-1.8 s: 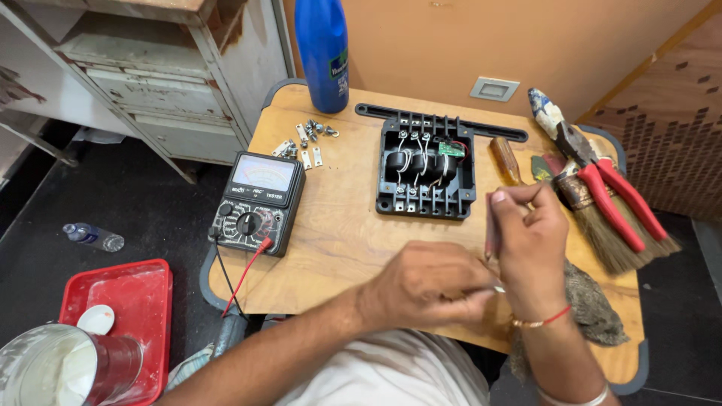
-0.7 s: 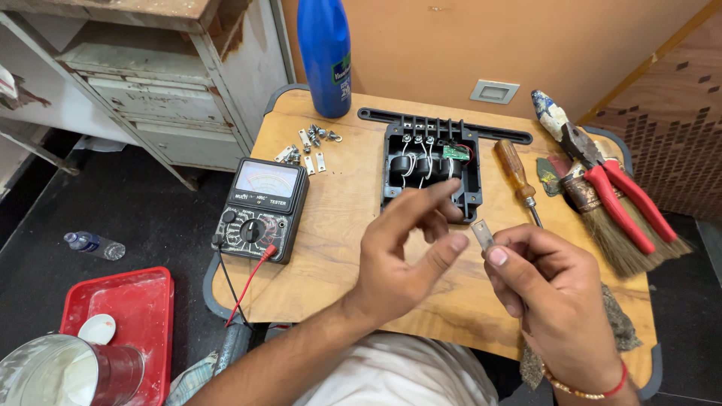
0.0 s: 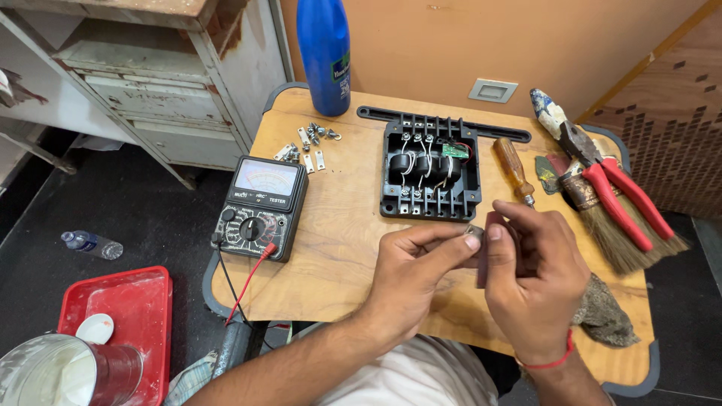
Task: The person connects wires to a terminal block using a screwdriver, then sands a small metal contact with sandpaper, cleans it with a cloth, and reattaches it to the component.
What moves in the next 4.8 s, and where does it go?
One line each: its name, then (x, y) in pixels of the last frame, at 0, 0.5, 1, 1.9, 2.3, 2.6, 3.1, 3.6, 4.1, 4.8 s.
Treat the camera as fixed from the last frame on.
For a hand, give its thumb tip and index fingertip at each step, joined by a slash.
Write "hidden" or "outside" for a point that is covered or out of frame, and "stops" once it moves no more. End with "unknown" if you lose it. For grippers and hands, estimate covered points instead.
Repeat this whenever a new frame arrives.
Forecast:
small metal contact strip: (475, 232) (474, 233) (467, 231) (478, 234) (480, 231) (489, 232) (497, 222) (502, 227) (495, 232) (476, 219)
dark red sandpaper piece: (485, 254) (465, 271) (464, 259) (474, 253) (501, 246) (485, 253) hidden hidden hidden hidden
left hand: (468, 242)/(479, 233) (464, 243)/(474, 233) (461, 238)/(466, 234) (468, 240)/(478, 238) (466, 230)/(476, 222) (480, 237)/(487, 229) (485, 232)/(493, 222) (496, 236)/(502, 225) (487, 239)/(496, 233) (466, 226)/(473, 221)
right hand: (498, 227)/(502, 211) (483, 239)/(493, 235) (485, 225)/(493, 221) (499, 211)/(509, 207) (534, 214)/(539, 210) (513, 212)/(520, 212) (514, 208)/(523, 208) (532, 198)/(542, 201) (532, 194)/(541, 204) (489, 212)/(501, 212)

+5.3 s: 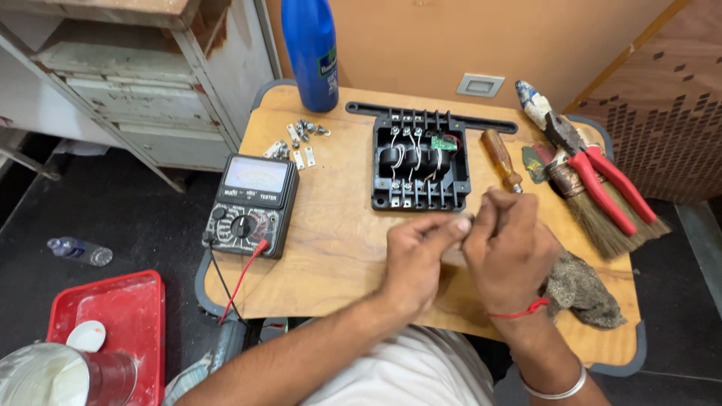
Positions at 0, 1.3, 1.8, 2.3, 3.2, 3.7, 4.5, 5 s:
small metal contact strip: (468, 219) (483, 234) (459, 221) (465, 229) (460, 243) (496, 249) hidden hidden
dark red sandpaper piece: hidden (473, 264) (496, 250) (459, 261) (505, 232) stops
dirty grey-brown cloth: (581, 288) (581, 288) (581, 288) (581, 288) (537, 314) (594, 280) (569, 300) (544, 309)
left hand: (462, 225)/(469, 221) (472, 240)/(475, 229) (451, 221)/(459, 211) (459, 234)/(463, 227) (451, 241)/(459, 235) (493, 254)/(494, 248) (545, 301)/(530, 297) (536, 268)/(535, 251)
right hand: (486, 197)/(498, 198) (489, 226)/(485, 225) (512, 216)/(506, 213) (483, 222)/(497, 224) (513, 210)/(535, 178) (600, 272)/(612, 261) (572, 261)/(580, 265) (550, 274)/(552, 269)

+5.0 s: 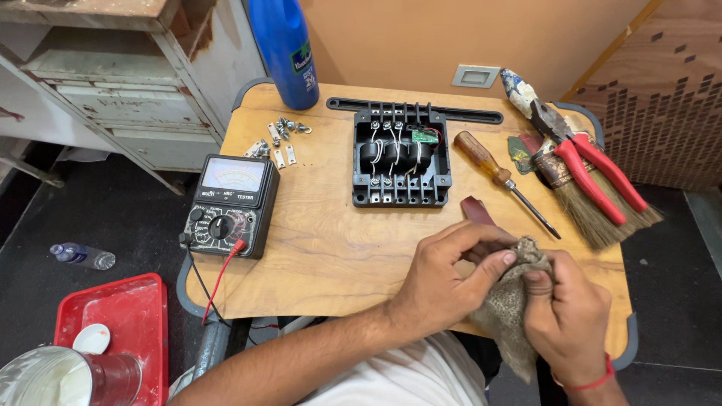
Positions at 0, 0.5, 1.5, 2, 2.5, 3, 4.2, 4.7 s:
small metal contact strip: hidden hidden hidden (465, 235) (489, 271) (407, 200) (344, 194) (344, 200)
dirty grey-brown cloth: (511, 299) (509, 290) (489, 302) (548, 290) (505, 298) (564, 256) hidden (531, 272)
blue plastic oil bottle: (284, 50) (284, 50) (284, 50) (284, 50) (284, 50) (284, 50) (284, 50) (333, 13)
left hand: (508, 257)/(507, 239) (503, 288)/(501, 258) (491, 270)/(487, 268) (444, 226)/(451, 236) (480, 272)/(483, 268) (394, 199)/(400, 199) (329, 190)/(333, 194) (329, 196)/(336, 198)
right hand: (528, 263)/(530, 258) (534, 250)/(515, 266) (500, 277)/(503, 269) (562, 275)/(561, 269) (504, 292)/(505, 268) (548, 239)/(571, 228) (274, 72)/outside (314, 68)/outside

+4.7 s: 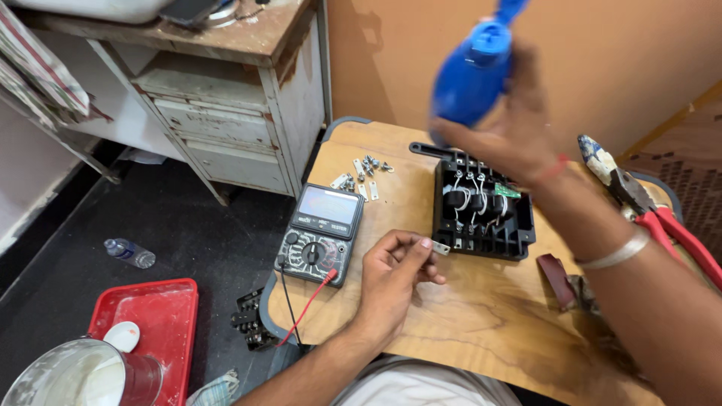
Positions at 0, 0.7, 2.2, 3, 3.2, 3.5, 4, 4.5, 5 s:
small metal contact strip: (439, 247) (475, 262) (470, 267) (472, 268) (471, 268) (474, 267) (437, 243) (359, 123) (357, 101)
blue plastic oil bottle: (470, 81) (563, 254) (563, 242) (561, 243) (556, 241) (561, 241) (585, 168) (434, 78) (392, 83)
left hand: (425, 241)/(429, 244) (457, 274)/(458, 259) (463, 278)/(464, 263) (464, 278)/(467, 263) (463, 277)/(465, 263) (464, 278)/(464, 264) (418, 230)/(424, 239) (360, 106)/(355, 115) (364, 83)/(358, 91)
right hand: (437, 124)/(491, 49) (558, 288)/(533, 220) (560, 283)/(503, 225) (561, 283)/(507, 227) (553, 283)/(506, 227) (565, 280)/(515, 213) (542, 220)/(560, 119) (410, 105)/(448, 41) (379, 105)/(404, 40)

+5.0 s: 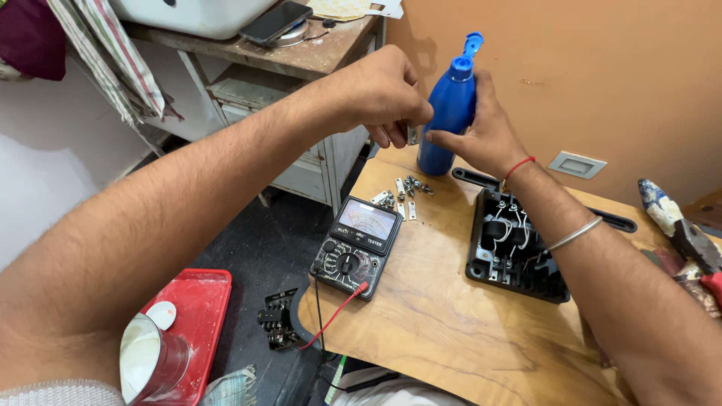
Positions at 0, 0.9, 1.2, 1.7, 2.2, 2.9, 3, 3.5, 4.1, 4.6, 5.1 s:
small metal contact strip: (412, 134) (516, 223) (536, 266) (542, 277) (543, 277) (556, 309) (553, 315) (647, 381) hidden hidden hidden
left hand: (421, 118)/(414, 124) (494, 224)/(485, 224) (530, 281)/(530, 262) (533, 289)/(531, 284) (536, 293)/(542, 271) (548, 318)/(546, 307) (552, 326)/(546, 324) (640, 393)/(635, 381) outside outside outside
right hand: (431, 137)/(464, 76) (542, 235)/(533, 230) (559, 263)/(551, 265) (561, 271)/(558, 273) (563, 273)/(557, 272) (580, 325)/(577, 316) (643, 362)/(648, 350) outside outside outside outside

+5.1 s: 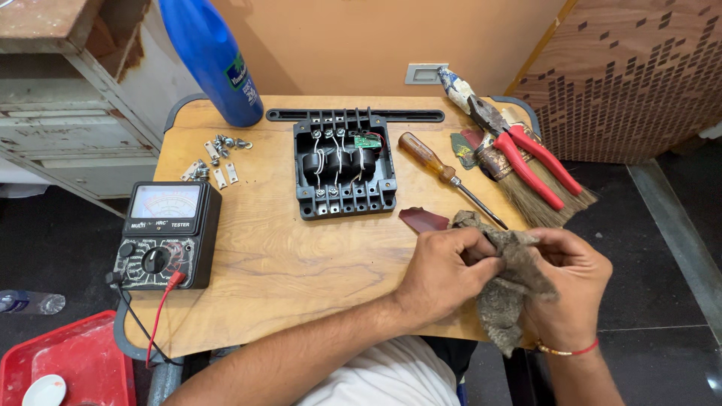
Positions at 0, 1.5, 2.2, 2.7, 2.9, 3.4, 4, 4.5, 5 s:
dirty grey-brown cloth: (508, 276) (501, 285) (513, 269) (520, 274) (508, 275) (501, 274) (486, 267) (482, 269) (476, 266)
left hand: (497, 260)/(489, 259) (496, 253)/(480, 250) (490, 237)/(496, 217) (498, 255)/(499, 240) (491, 259)/(492, 227) (485, 261)/(490, 231) (478, 260)/(477, 248) (478, 254)/(483, 224) (477, 248)/(467, 239)
right hand: (521, 243)/(526, 234) (512, 253)/(510, 245) (518, 242)/(518, 232) (540, 241)/(513, 234) (502, 256)/(492, 237) (498, 249)/(488, 233) (500, 251)/(496, 239) (499, 252)/(498, 234) (493, 258)/(493, 231)

